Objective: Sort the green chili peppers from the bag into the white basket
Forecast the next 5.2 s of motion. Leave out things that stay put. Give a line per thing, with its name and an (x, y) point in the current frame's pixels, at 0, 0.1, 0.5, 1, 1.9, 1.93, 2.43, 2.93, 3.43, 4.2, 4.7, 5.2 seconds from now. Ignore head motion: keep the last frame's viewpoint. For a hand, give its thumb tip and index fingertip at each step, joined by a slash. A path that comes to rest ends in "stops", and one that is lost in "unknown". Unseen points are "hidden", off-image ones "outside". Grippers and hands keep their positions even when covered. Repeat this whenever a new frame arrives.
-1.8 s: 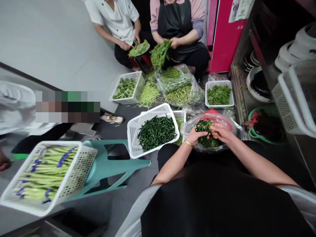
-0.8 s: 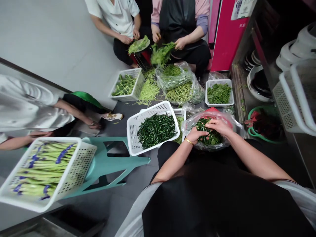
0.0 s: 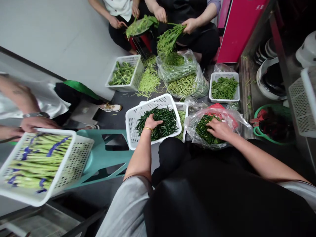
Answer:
handful of green chilies: hidden hidden hidden (204, 133) (197, 123) (197, 123) (208, 126) (195, 122) (202, 136) (195, 121) (203, 128) (153, 117)
right hand: (209, 129)/(207, 126) (204, 133)/(203, 130) (215, 124)/(214, 124) (210, 137)/(211, 142) (219, 125)/(216, 124) (218, 126)/(216, 125) (213, 122)/(214, 124) (212, 125)/(209, 124) (212, 139)/(216, 143) (214, 128)/(220, 135) (210, 126)/(212, 134) unknown

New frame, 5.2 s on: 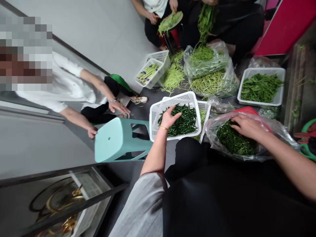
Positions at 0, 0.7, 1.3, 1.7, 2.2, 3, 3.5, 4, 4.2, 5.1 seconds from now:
clear plastic bag of green chilies: (239, 136) (241, 131) (280, 135) (265, 128) (261, 136) (247, 125) stops
left hand: (182, 116)/(178, 109) (220, 95)/(216, 100) (267, 102)/(255, 107) (223, 112)/(217, 117) (236, 104)/(228, 110) (245, 148)/(248, 143) (241, 129)/(244, 127) (253, 141)/(247, 142) (247, 155)/(240, 151) (236, 112)/(233, 115)

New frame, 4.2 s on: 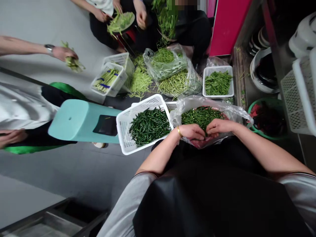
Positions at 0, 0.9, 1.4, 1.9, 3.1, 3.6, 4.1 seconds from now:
handful of green chilies: hidden (193, 115) (204, 111) (190, 110) (195, 104) (192, 112) (204, 119)
left hand: (205, 145)/(202, 142) (198, 107)/(196, 111) (208, 114)/(205, 113) (194, 104)/(195, 106) (205, 103)/(200, 105) (201, 109)/(197, 111) (209, 124)/(207, 122)
right hand: (208, 134)/(212, 136) (206, 112)/(207, 115) (209, 110)/(210, 112) unknown

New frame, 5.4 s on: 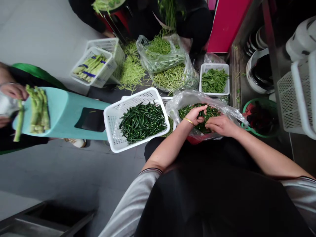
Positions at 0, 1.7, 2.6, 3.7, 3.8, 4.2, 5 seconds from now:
handful of green chilies: (200, 114) hidden (196, 118) (183, 117) (185, 119) (195, 123) (186, 118)
right hand: (206, 123)/(208, 128) (213, 124)/(213, 124) (214, 126)/(215, 127) (204, 125)/(205, 124) (208, 122)/(208, 122) (202, 124)/(204, 124) (212, 125)/(209, 124)

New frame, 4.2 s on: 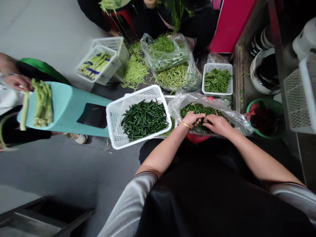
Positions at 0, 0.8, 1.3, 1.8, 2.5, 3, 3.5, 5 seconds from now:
handful of green chilies: (197, 120) (189, 115) (191, 116) (192, 118) (199, 116) (196, 115) (203, 116) (197, 118)
left hand: (208, 112)/(202, 117) (195, 103)/(196, 109) (203, 110)/(195, 110) (204, 110)/(199, 113) (209, 115)/(204, 114) (209, 116)/(202, 115) (211, 120)/(207, 117) (210, 123)/(203, 120)
right hand: (205, 122)/(207, 122) (215, 124)/(211, 123) (204, 124)/(200, 120) (218, 119)/(216, 115) (206, 118)/(208, 120) (207, 115)/(208, 118) (208, 113)/(212, 116) (207, 117)/(211, 126)

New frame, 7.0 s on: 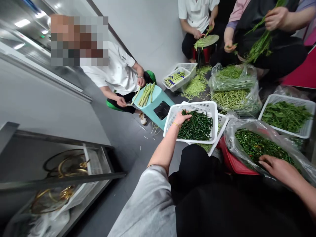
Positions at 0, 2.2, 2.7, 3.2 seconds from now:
left hand: (194, 116)/(190, 113) (264, 167)/(255, 165) (257, 141)/(254, 142) unknown
right hand: (259, 160)/(259, 162) (270, 158)/(269, 159) (259, 163)/(254, 165) unknown

